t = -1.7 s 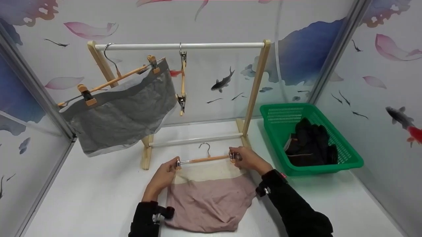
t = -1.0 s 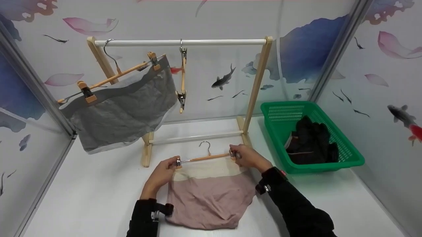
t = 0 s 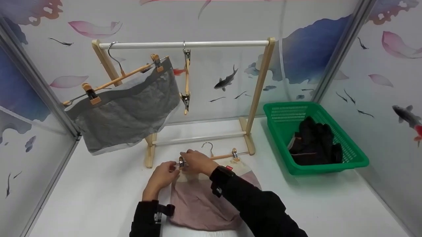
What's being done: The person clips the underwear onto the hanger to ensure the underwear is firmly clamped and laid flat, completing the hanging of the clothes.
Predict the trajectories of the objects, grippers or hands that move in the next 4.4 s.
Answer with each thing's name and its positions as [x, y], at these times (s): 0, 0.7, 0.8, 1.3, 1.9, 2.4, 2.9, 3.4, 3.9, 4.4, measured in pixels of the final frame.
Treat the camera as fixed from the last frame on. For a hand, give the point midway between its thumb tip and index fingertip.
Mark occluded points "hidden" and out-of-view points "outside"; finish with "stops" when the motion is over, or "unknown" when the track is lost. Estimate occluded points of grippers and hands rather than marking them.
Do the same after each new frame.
left hand: [182, 168] [182, 170] [181, 169] [183, 172] [182, 161] [185, 164] [185, 163] [184, 159] stops
right hand: [186, 162] [188, 167] [187, 166] [185, 160] [185, 154] [184, 155] [185, 151] [187, 149] [186, 153] [184, 155]

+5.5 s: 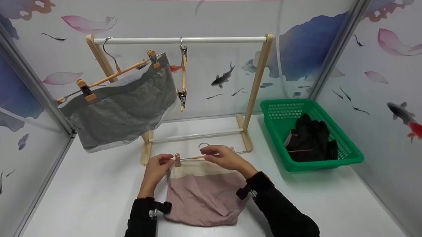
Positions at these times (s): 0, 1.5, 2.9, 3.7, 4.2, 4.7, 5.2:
pink and cream underwear: [206, 192] [217, 193] [221, 191] stops
left hand: [178, 159] [234, 154] [237, 150] [237, 145] [236, 150] [236, 143] [236, 140]
right hand: [206, 155] [245, 163] [243, 164] [240, 161] [241, 158] [241, 153] [242, 153]

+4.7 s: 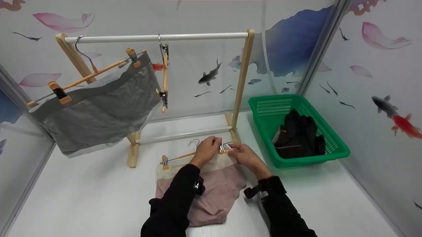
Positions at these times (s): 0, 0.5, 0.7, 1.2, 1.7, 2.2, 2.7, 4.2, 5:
left hand: [224, 141] [224, 139] [222, 136] [221, 134] [223, 138] [224, 140] [225, 142] [198, 159] [198, 157]
right hand: [229, 151] [230, 152] [230, 152] [229, 149] [230, 145] [230, 146] [232, 147] [223, 162] [223, 159]

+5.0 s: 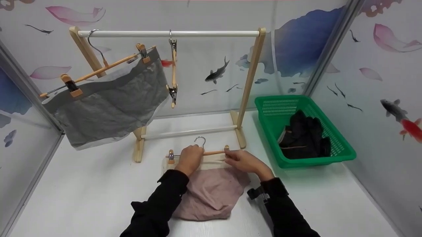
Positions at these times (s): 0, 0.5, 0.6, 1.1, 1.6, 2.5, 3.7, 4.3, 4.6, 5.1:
wooden clip hanger: [205, 153] [207, 143] [209, 140] [217, 126] [224, 120] [247, 81] [247, 66] stops
pink and cream underwear: [206, 186] [209, 177] [211, 174] [218, 160] [223, 152] [239, 118] [239, 108] [239, 108] [239, 108] [245, 102]
left hand: [203, 155] [203, 144] [205, 140] [215, 125] [223, 117] [248, 86] [248, 75] [247, 77] [246, 78] [253, 96]
right hand: [228, 158] [241, 137] [239, 137] [243, 134] [250, 130] [263, 101] [261, 78] [260, 80] [262, 80] [291, 66]

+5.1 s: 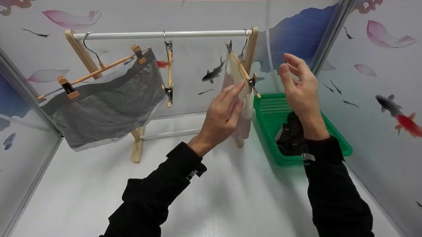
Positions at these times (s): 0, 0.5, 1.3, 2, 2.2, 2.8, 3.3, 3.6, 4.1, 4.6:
black striped underwear: [292, 136] [292, 136] [295, 136] [290, 136] [289, 136] [277, 126] [255, 144] [223, 165] [214, 170] [206, 172]
left hand: [247, 94] [271, 142] [284, 158] [287, 160] [286, 159] [271, 148] [239, 164] [235, 169] [226, 163] [216, 157]
right hand: [284, 64] [272, 126] [281, 136] unknown

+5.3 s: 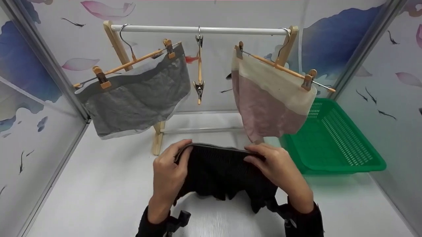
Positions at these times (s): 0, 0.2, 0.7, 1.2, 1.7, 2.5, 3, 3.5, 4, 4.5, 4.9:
black striped underwear: [223, 172] [211, 177] [213, 164] [220, 172] [215, 178] [213, 184] [213, 185] [215, 185] [214, 185] [214, 188] hidden
left hand: [196, 145] [184, 142] [165, 141] [163, 145] [172, 148] [175, 156] [177, 152] [197, 174] [198, 179] [198, 185] unknown
right hand: [248, 157] [250, 171] [268, 145] [280, 139] [260, 146] [246, 151] [247, 149] [238, 167] [238, 176] [238, 182] unknown

